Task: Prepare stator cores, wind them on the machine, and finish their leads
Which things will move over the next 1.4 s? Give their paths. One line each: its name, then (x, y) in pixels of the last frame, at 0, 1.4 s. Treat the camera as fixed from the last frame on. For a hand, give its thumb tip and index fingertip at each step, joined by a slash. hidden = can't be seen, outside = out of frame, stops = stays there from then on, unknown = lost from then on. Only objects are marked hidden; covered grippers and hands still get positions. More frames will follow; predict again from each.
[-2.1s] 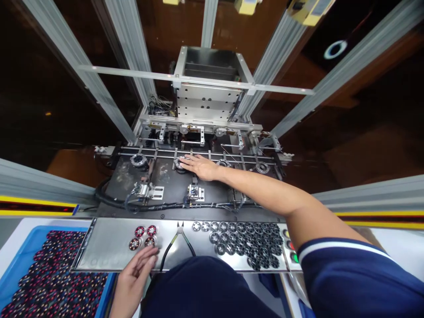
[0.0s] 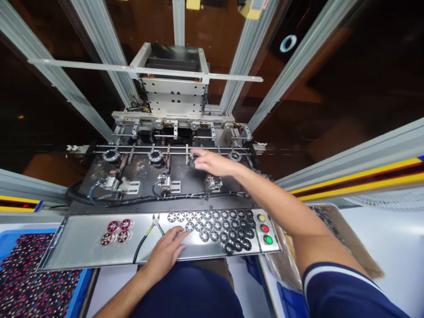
bare stator core: (189, 227) (163, 238)
left hand: (182, 244)/(189, 234) (156, 244)/(156, 231)
right hand: (194, 170)/(195, 176) (192, 158)/(191, 154)

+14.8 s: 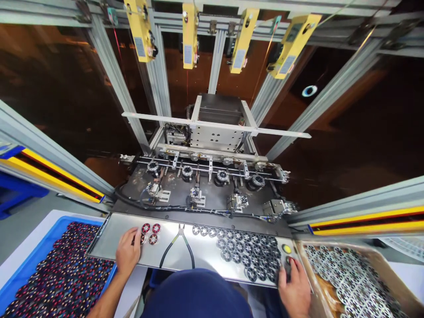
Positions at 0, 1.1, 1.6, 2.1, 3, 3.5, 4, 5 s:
left hand: (142, 233)/(140, 230) (142, 233)/(140, 228) (142, 233)/(140, 230) (131, 236)/(130, 231) (138, 185)/(140, 179) (156, 176)/(156, 167) (153, 178)/(156, 168) (189, 181)/(189, 172)

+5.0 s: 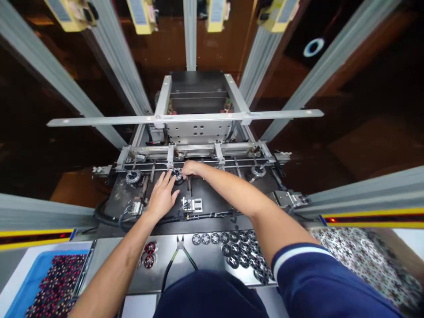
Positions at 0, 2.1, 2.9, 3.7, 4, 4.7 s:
left hand: (178, 189)/(176, 177) (216, 194)/(220, 176) (235, 189)/(235, 178) (259, 190)/(265, 179) (259, 191)/(266, 178) (253, 188)/(265, 175)
right hand: (176, 166)/(179, 164) (221, 162)/(223, 160) (266, 171)/(266, 170) (262, 163)/(262, 161) (268, 164)/(270, 163) (269, 167)/(269, 167)

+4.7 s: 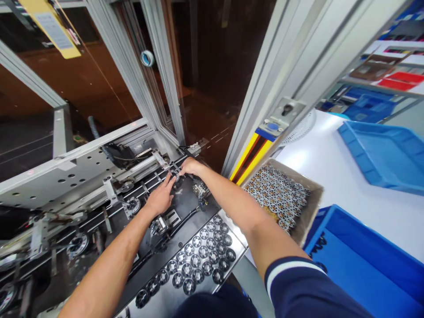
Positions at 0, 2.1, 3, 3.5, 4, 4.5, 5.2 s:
left hand: (171, 195)/(176, 177) outside outside outside outside outside outside

